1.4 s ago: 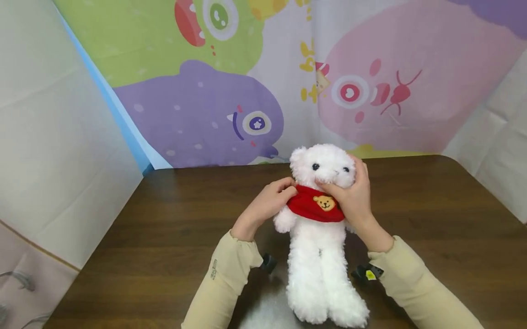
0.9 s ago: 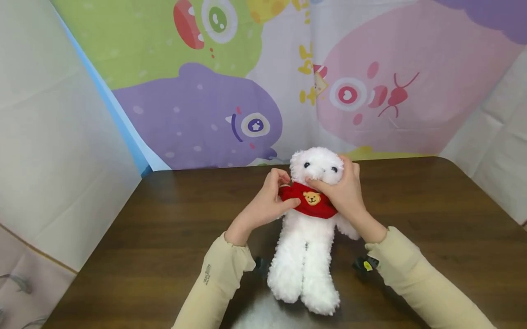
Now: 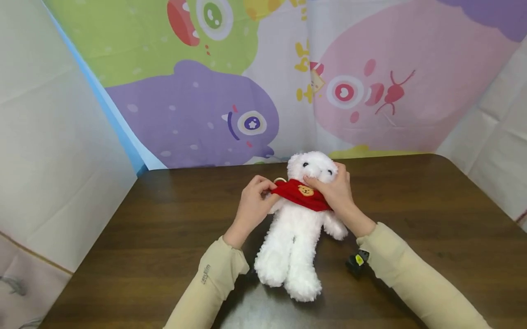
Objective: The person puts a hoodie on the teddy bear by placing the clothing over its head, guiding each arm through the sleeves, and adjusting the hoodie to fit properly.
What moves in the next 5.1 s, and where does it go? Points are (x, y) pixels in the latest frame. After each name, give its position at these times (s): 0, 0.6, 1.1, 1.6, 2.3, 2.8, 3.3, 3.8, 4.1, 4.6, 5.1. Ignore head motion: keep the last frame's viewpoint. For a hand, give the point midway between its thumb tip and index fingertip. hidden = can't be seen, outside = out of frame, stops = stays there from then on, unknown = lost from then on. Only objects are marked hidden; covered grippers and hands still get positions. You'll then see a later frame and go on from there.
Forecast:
white teddy bear: (300, 221) (315, 213) (312, 207) (304, 215) (294, 200) (296, 202) (291, 197) (294, 197) (292, 195) (289, 191) (289, 202)
small red hoodie with bear patch: (301, 194) (310, 189) (308, 184) (298, 189) (286, 177) (286, 178) (285, 173) (294, 172) (291, 171) (283, 171) (279, 179)
left hand: (277, 191) (284, 202) (281, 196) (292, 190) (281, 185) (283, 189) (275, 184) (274, 183) (274, 183) (267, 179) (264, 181)
right hand: (313, 170) (328, 160) (332, 157) (321, 159) (317, 179) (306, 184) (314, 175) (324, 177) (325, 182) (312, 186) (299, 203)

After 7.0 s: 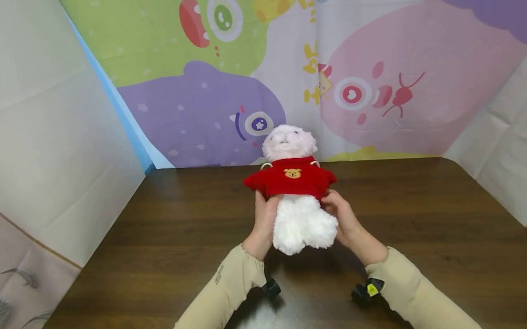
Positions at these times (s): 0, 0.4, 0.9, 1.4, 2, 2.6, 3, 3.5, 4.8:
white teddy bear: (296, 199) (315, 203) (315, 206) (307, 213) (309, 220) (314, 226) (314, 232) (313, 230) (307, 228)
small red hoodie with bear patch: (291, 179) (310, 183) (311, 187) (304, 190) (307, 203) (304, 205) (306, 213) (307, 213) (302, 210)
left hand: (276, 183) (281, 194) (285, 206) (293, 197) (275, 198) (273, 197) (271, 206) (274, 211) (267, 198)
right hand: (312, 190) (313, 182) (317, 181) (311, 188) (325, 193) (294, 199) (289, 207) (290, 204) (297, 205)

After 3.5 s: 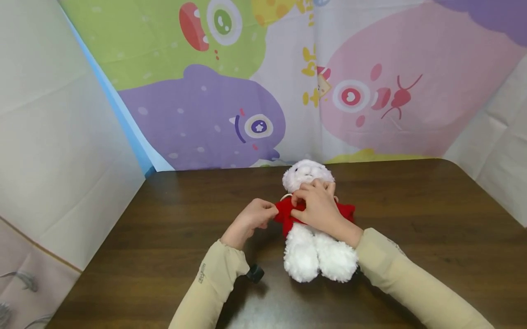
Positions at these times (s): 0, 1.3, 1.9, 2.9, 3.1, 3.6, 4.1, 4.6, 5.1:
white teddy bear: (313, 231) (307, 230) (308, 230) (303, 236) (303, 236) (301, 237) (299, 232) stops
left hand: (274, 213) (266, 200) (274, 197) (273, 195) (275, 197) (274, 202) (272, 203) (275, 197) (312, 202)
right hand: (290, 206) (297, 207) (280, 197) (277, 210) (277, 214) (279, 222) (315, 193) (326, 204) (322, 198)

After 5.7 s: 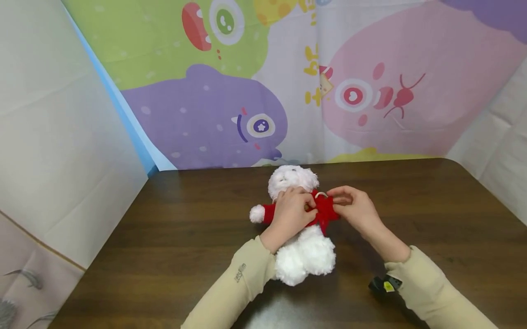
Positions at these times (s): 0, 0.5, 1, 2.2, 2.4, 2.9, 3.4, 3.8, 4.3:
small red hoodie with bear patch: (308, 211) (308, 211) (304, 211) (303, 211) (299, 214) stops
left hand: (310, 207) (313, 206) (311, 203) (304, 203) (321, 197) (319, 201) (314, 202) (306, 214) (277, 228)
right hand: (324, 198) (326, 205) (321, 204) (328, 195) (324, 196) (327, 196) (329, 195) (332, 197) (335, 201)

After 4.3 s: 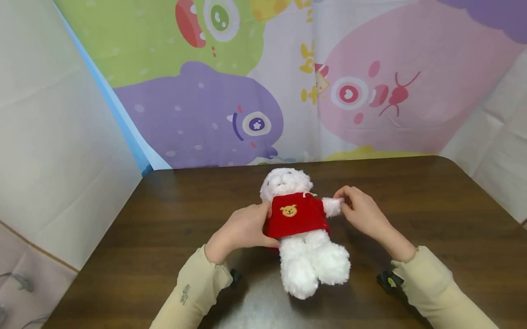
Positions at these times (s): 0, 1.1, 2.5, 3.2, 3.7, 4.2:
white teddy bear: (301, 236) (304, 230) (306, 214) (300, 214) (303, 218) hidden
small red hoodie with bear patch: (296, 215) (301, 211) (301, 196) (299, 199) (300, 200) hidden
left hand: (273, 227) (285, 221) (280, 207) (274, 203) (279, 201) unknown
right hand: (331, 200) (314, 218) (317, 205) (312, 200) (312, 204) unknown

